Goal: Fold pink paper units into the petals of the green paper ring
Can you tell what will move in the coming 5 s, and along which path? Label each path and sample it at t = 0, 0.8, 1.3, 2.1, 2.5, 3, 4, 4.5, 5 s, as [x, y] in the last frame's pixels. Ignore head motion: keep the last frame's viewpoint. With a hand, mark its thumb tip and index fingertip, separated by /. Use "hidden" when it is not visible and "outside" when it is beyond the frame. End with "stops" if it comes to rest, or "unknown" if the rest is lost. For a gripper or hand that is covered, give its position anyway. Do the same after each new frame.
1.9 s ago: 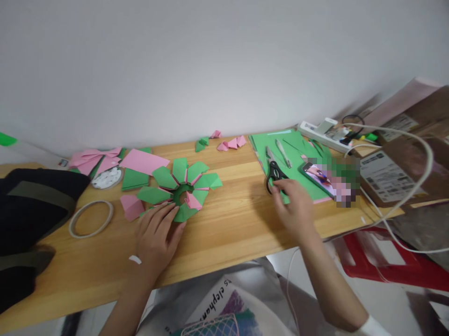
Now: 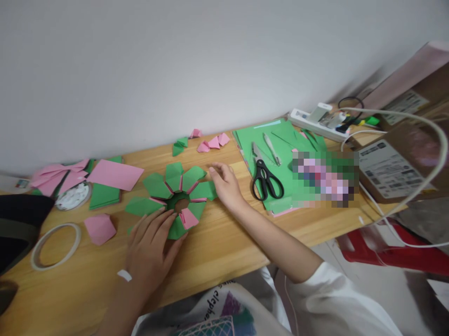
left hand: [181, 232]/[178, 216] [181, 232]/[178, 215] [182, 232]/[179, 214] [178, 227]/[180, 213] [177, 224]/[181, 210] [182, 225]/[188, 214] stops

